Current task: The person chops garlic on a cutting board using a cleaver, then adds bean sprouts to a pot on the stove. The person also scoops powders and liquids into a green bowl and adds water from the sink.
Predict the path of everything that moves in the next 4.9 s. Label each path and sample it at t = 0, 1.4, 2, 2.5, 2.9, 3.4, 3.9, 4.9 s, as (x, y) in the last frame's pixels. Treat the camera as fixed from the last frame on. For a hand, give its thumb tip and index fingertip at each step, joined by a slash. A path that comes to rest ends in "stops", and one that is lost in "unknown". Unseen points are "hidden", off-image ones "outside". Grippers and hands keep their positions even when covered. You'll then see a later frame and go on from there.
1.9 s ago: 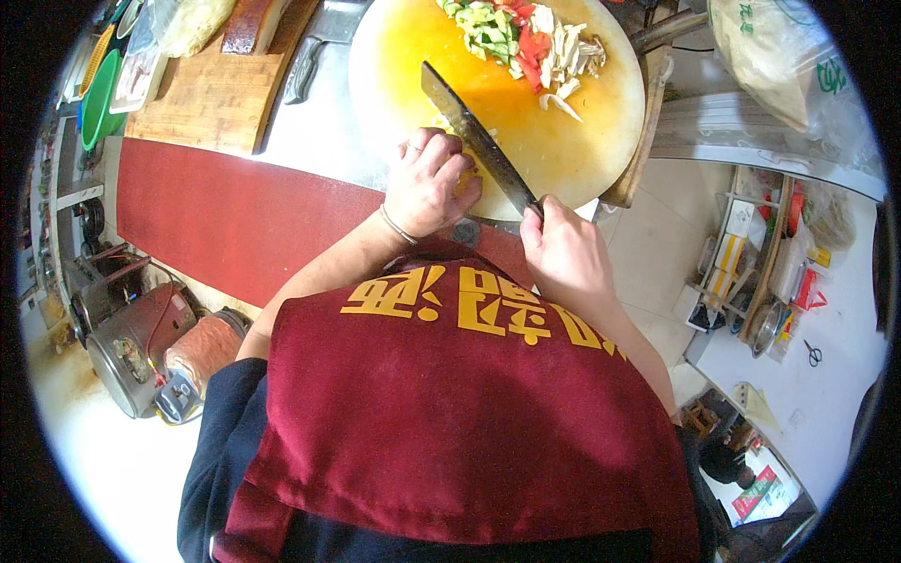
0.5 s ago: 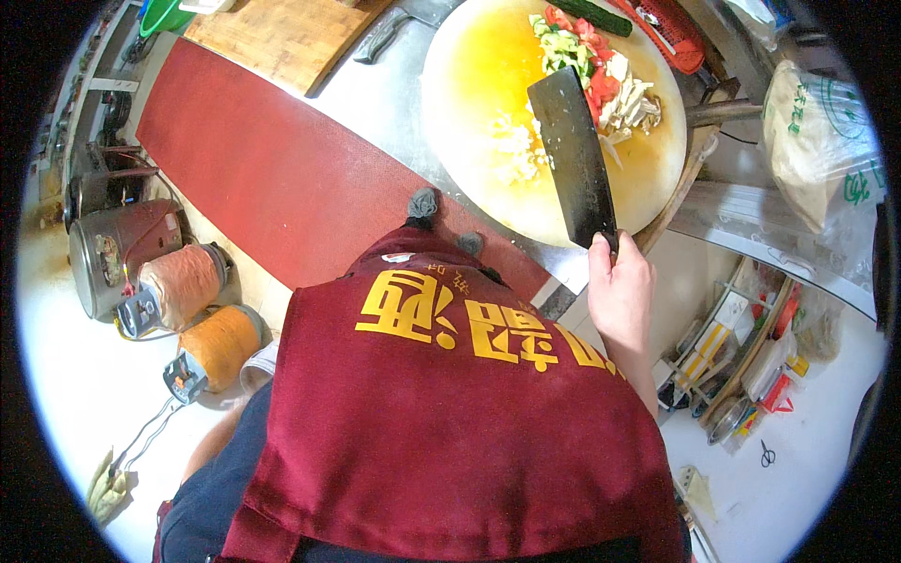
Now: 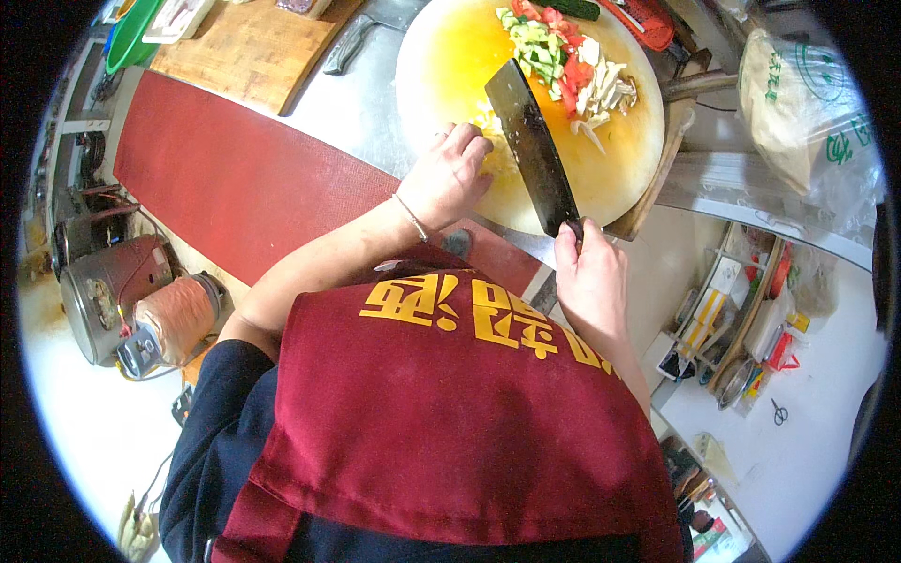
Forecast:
dark steel cleaver with wooden handle: (535, 149) (498, 140) (513, 133) (500, 137) (486, 150) (523, 133) (498, 152) (548, 110)
pile of chopped garlic: (496, 135) (503, 132) (493, 129) (503, 129) (508, 136) (500, 140) (500, 140) (502, 153)
left hand: (485, 169)/(490, 147) (478, 172)/(483, 167) (476, 168)/(484, 159) (465, 175)/(483, 167) (459, 170)/(474, 166) (427, 160)/(435, 158) (388, 184)/(395, 178) (472, 131)/(495, 121)
right hand: (567, 228)/(572, 239) (532, 223)/(541, 236) (544, 217)/(551, 232) (534, 222)/(544, 234) (526, 226)/(536, 237) (559, 212)/(566, 223) (544, 221)/(555, 233) (585, 181)/(593, 193)

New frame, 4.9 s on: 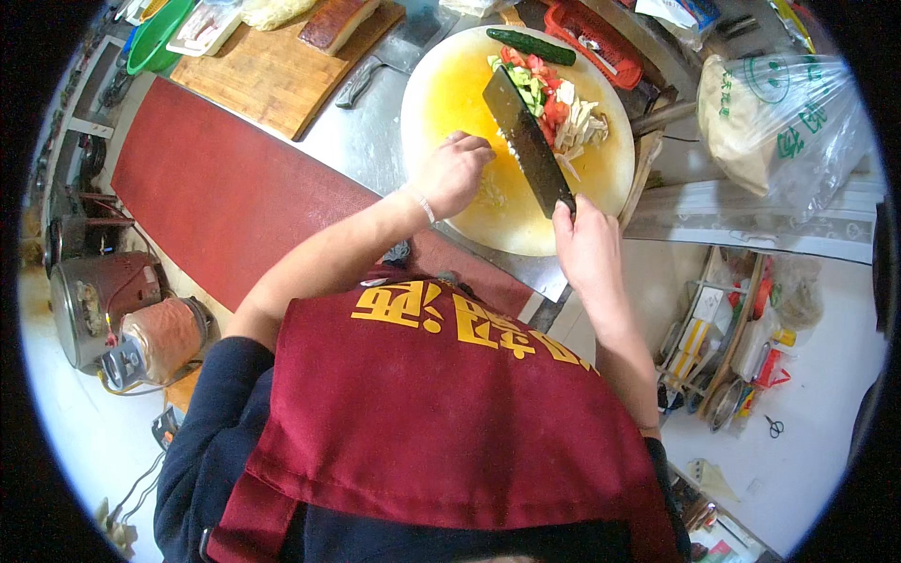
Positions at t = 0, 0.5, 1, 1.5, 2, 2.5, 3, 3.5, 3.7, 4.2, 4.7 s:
dark steel cleaver with wooden handle: (529, 142) (474, 173) (477, 166) (507, 153) (467, 172) (497, 165) (496, 157) (486, 164) (482, 170) (499, 164) (501, 157)
pile of chopped garlic: (491, 176) (463, 163) stops
left hand: (464, 163)/(484, 155) (369, 202)/(366, 193) (356, 219)/(355, 207) (356, 223)/(355, 216) (355, 228)/(357, 221) (330, 239)/(330, 230) (302, 320)/(296, 320) (313, 309)/(308, 308) (314, 306)/(309, 304) (316, 301)/(312, 298) (316, 292)/(313, 288)
right hand: (562, 201)/(570, 213) (518, 236)/(530, 246) (518, 228)/(528, 241) (541, 220)/(550, 230) (510, 232)/(521, 247) (531, 225)/(541, 237) (532, 221)/(543, 233) (527, 226)/(541, 233) (527, 227)/(538, 233) (531, 226)/(540, 240) (537, 220)/(546, 233)

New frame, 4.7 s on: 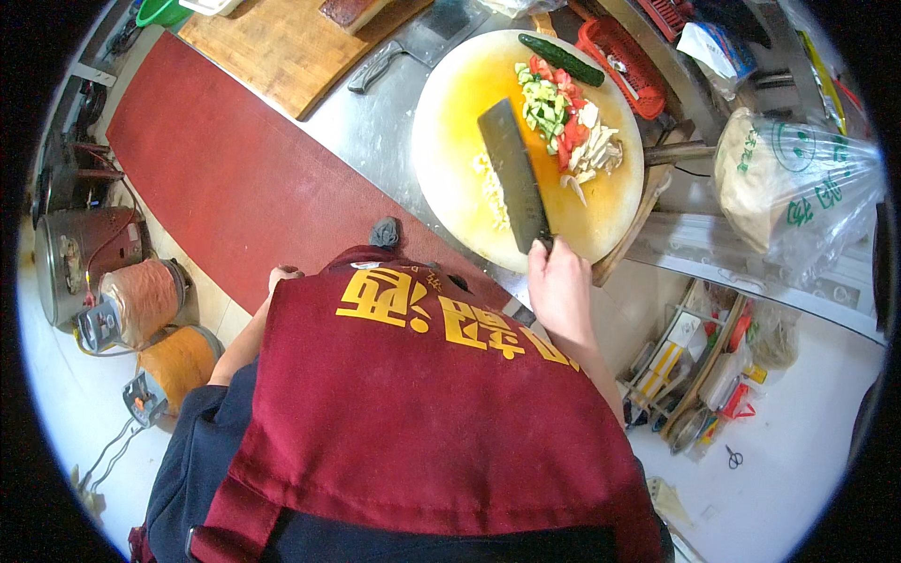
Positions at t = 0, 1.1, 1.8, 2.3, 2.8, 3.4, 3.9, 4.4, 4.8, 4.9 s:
dark steel cleaver with wooden handle: (514, 175) (516, 174) (527, 142) (533, 182) (512, 186) (546, 189) (518, 186) (472, 182) (497, 179) (497, 179)
right hand: (540, 244)/(546, 257) (546, 239)/(554, 251) (570, 204)/(580, 210) (568, 256)/(574, 262) (541, 256)/(550, 267) (563, 258)/(567, 267) (541, 252)/(548, 263) (507, 250)/(515, 263) (522, 245)/(529, 257) (523, 246)/(530, 258)

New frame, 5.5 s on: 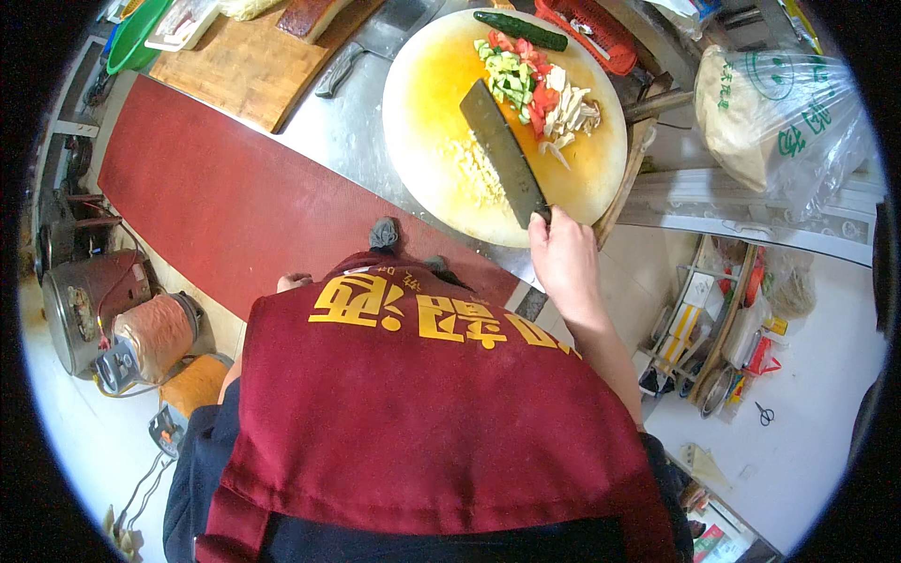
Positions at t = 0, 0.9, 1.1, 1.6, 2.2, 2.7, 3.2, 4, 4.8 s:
dark steel cleaver with wooden handle: (504, 153) (515, 143) (541, 148) (555, 199) (513, 225) (570, 265) (545, 227) (582, 243) (524, 207)
pile of chopped garlic: (479, 170) (479, 170) (479, 170) (490, 167) (500, 164) (476, 163) stops
right hand: (541, 216)/(549, 230) (539, 204)/(550, 219) (559, 205)/(556, 220) (578, 256)/(577, 277) (550, 294)/(561, 283) (608, 343)/(618, 325) (540, 314)/(555, 301) (551, 310)/(564, 307) (515, 304)/(508, 305)

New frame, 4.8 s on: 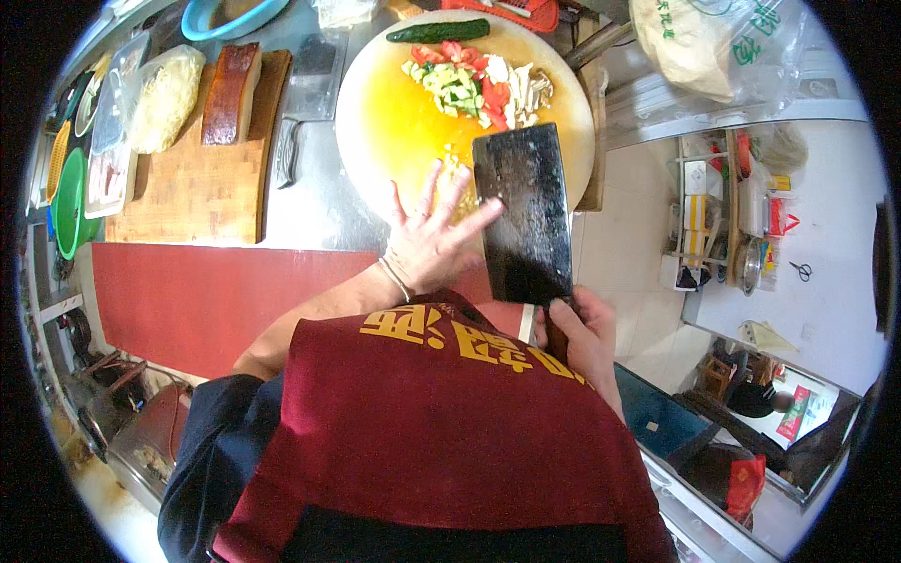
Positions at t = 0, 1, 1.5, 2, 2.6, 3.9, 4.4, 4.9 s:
dark steel cleaver with wooden handle: (524, 215) (562, 96) (568, 91) (565, 93) (548, 113) stops
left hand: (471, 258)/(495, 204) (390, 231)/(360, 184) (394, 238)/(364, 201) (461, 222)/(441, 173) (198, 399)/(198, 361) (167, 431)/(170, 426) (114, 424)/(116, 419) (86, 354)/(86, 343)
right hand: (551, 303)/(546, 306) (569, 154)/(570, 149) (565, 148)/(572, 128) (559, 151)/(578, 128) (314, 201)/(321, 188) (155, 320)/(159, 316) (69, 298)/(70, 302) (112, 214)/(109, 175)

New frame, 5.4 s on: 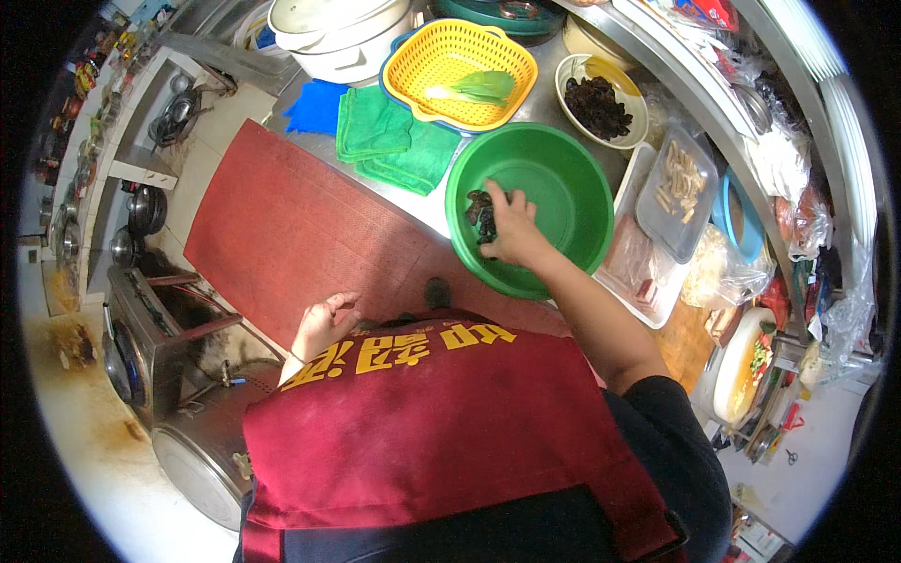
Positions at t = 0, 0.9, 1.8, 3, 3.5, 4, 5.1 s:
handful of black wood ear mushrooms: (481, 215) (487, 240) (599, 254) (735, 370) (740, 368) stops
clear plastic bag of bean sprouts: (715, 270) (715, 270) (715, 270) (715, 272) (695, 260) (685, 258) (697, 262)
left hand: (356, 314)/(354, 293) (346, 316)/(349, 304) (459, 237)/(472, 238) (710, 290)/(704, 290) (700, 288)/(710, 252) (688, 290)/(694, 254) (710, 261)/(718, 238)
right hand: (489, 247)/(490, 193) (494, 245)/(476, 230) (600, 214)/(596, 226) (727, 348)/(723, 358) stops

